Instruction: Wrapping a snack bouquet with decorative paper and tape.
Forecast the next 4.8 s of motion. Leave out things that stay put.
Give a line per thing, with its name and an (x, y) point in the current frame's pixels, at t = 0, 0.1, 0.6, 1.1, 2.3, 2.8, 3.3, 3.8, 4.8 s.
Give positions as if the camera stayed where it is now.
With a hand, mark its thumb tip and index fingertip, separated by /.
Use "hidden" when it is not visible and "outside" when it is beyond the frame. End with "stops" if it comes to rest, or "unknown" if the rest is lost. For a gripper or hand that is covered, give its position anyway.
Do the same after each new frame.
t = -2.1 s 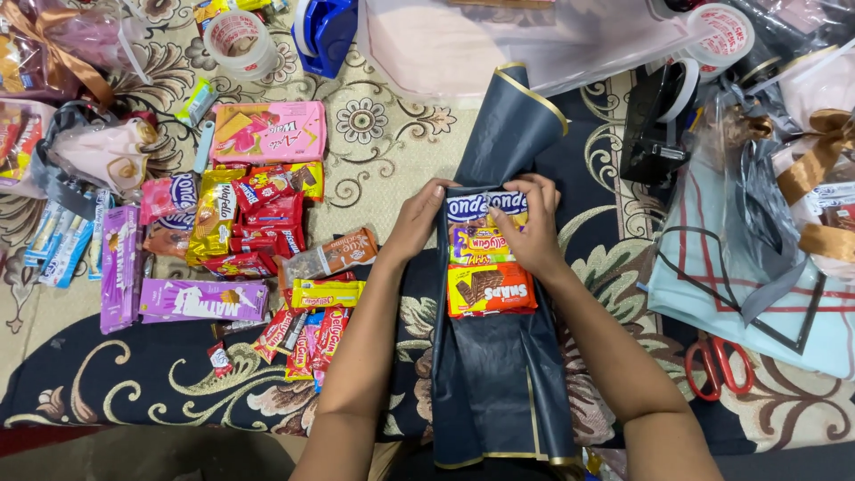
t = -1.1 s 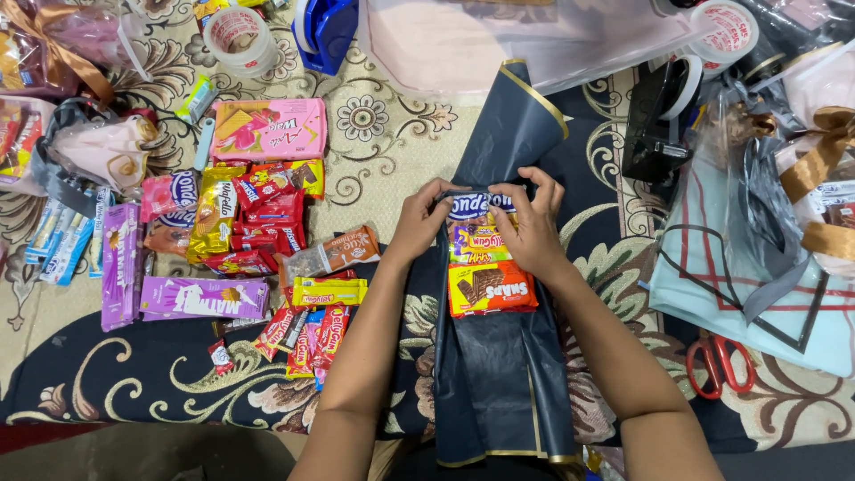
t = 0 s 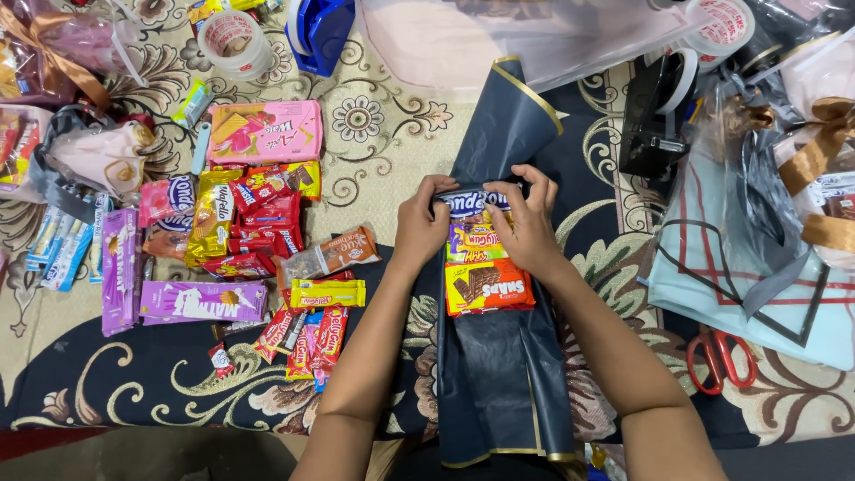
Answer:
left hand: (442, 209)/(456, 186) (439, 204)/(455, 185) (432, 185)/(460, 188) (443, 206)/(461, 186) (430, 185)/(459, 190) (452, 202)/(463, 189) stops
right hand: (493, 206)/(491, 191) (493, 206)/(491, 191) (495, 205)/(493, 190) (495, 204)/(494, 189) (484, 233)/(480, 215) (483, 231)/(480, 215) (524, 203)/(516, 200) (536, 192)/(536, 182) (505, 184)/(497, 174)

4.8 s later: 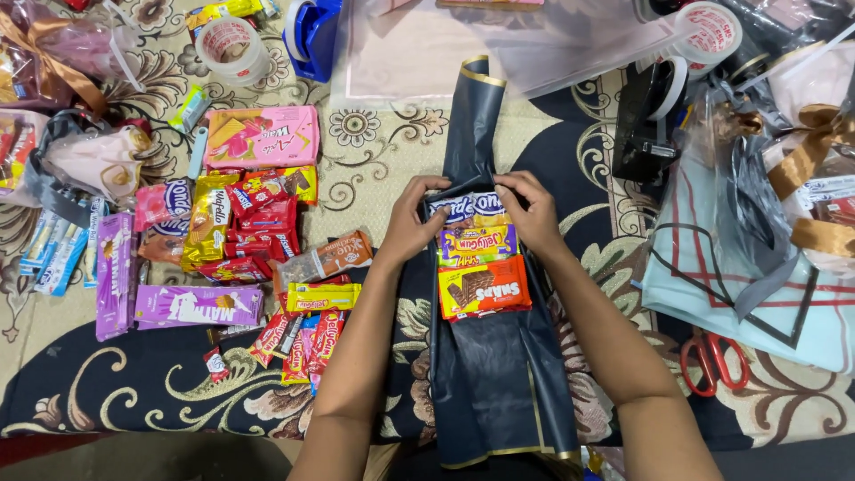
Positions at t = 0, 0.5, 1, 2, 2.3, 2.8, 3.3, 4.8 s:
left hand: (446, 210)/(448, 186) (433, 186)/(431, 192) (431, 187)/(440, 178) (419, 180)/(436, 178) (434, 197)/(436, 183) (443, 219)/(428, 170) (438, 214)/(439, 197) (419, 161)/(417, 170)
right hand: (500, 189)/(492, 179) (485, 202)/(488, 189) (493, 188)/(497, 194) (479, 203)/(478, 201) (480, 200)/(485, 176) (474, 202)/(477, 183) (483, 185)/(510, 145) (478, 190)/(495, 187)

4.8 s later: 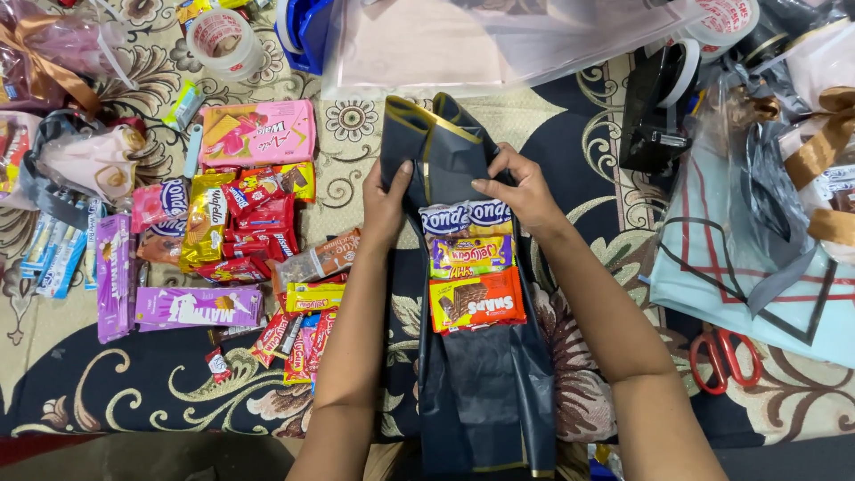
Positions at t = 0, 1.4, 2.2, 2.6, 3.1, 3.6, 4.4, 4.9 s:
left hand: (415, 156)/(414, 165) (450, 182)/(443, 169) (422, 171)/(413, 166) (413, 161)/(374, 127) (426, 181)/(422, 150) (439, 196)/(437, 171) (435, 188)/(441, 176) (429, 175)/(436, 169)
right hand: (477, 185)/(495, 181) (472, 183)/(480, 159) (490, 161)/(505, 154) (482, 167)/(483, 159) (497, 145)/(490, 126) (534, 151)/(530, 154) (488, 188)/(488, 175) (489, 172)/(487, 168)

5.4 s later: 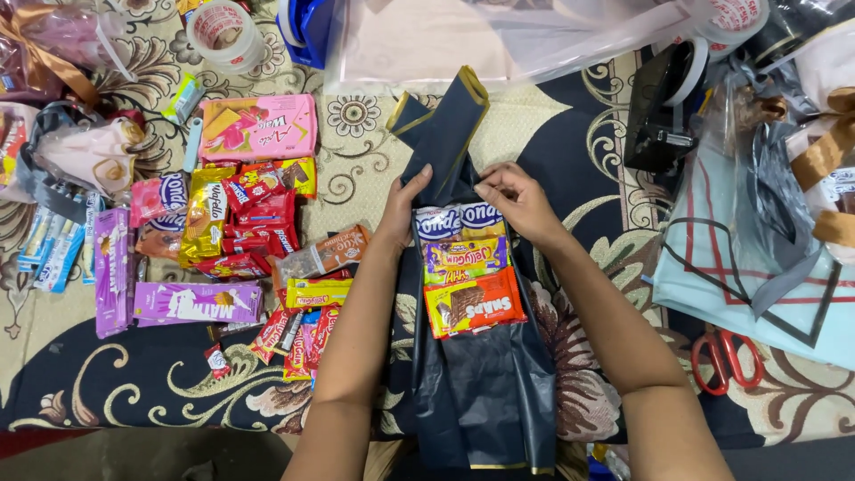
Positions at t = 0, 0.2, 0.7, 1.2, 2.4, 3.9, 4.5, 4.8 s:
left hand: (435, 165)/(434, 172) (427, 157)/(428, 169) (439, 178)/(439, 166) (449, 204)/(445, 167) (410, 161)/(433, 153) (448, 194)/(432, 177) (445, 202)/(460, 193) (457, 214)/(462, 199)
right hand: (476, 191)/(476, 189) (472, 196)/(475, 187) (480, 199)/(471, 173) (468, 179)/(465, 189) (478, 203)/(467, 175) (482, 199)/(468, 167) (489, 192)/(475, 173) (494, 189)/(479, 173)

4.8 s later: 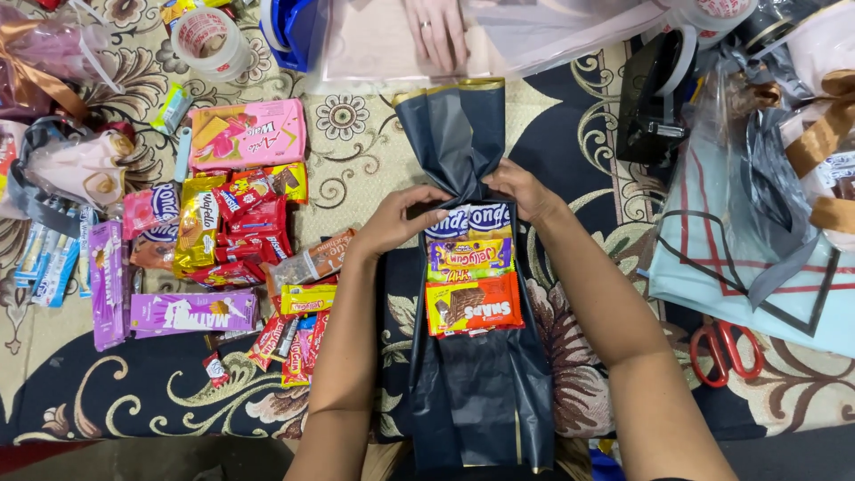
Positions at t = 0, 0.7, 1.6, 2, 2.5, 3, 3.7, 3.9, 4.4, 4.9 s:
left hand: (448, 215)/(452, 199) (444, 194)/(454, 197) (455, 209)/(436, 179) (450, 205)/(447, 180) (446, 202)/(445, 180) (445, 208)/(445, 175) (448, 202)/(421, 195) (444, 208)/(442, 214) (446, 232)/(442, 211) (444, 230)/(442, 204)
right hand: (486, 188)/(470, 172) (488, 167)/(466, 157) (477, 174)/(458, 154) (469, 167)/(461, 152) (490, 166)/(484, 175) (487, 207)/(471, 204) (473, 221)/(468, 207) stops

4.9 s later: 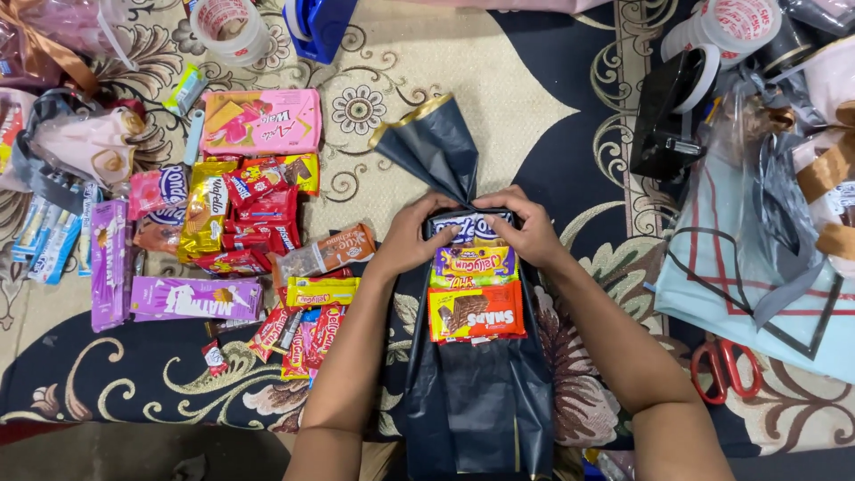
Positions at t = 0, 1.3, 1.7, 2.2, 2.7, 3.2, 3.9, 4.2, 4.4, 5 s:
strip of clear tape: hidden hidden hidden hidden hidden hidden (689, 118) (703, 124) (701, 141) (646, 186)
left hand: (456, 231)/(456, 204) (456, 227)/(455, 194) (439, 204)/(457, 199) (435, 221)/(475, 199) (442, 218)/(481, 195) (439, 223)/(472, 190) (444, 226)/(469, 198) stops
right hand: (488, 220)/(478, 205) (513, 209)/(485, 191) (501, 207)/(475, 206) (501, 207)/(474, 201) (502, 206)/(488, 188) (613, 160)/(596, 154) (692, 123)/(680, 138) (708, 120)/(699, 134) (710, 139)/(699, 159) (645, 189)/(646, 198)

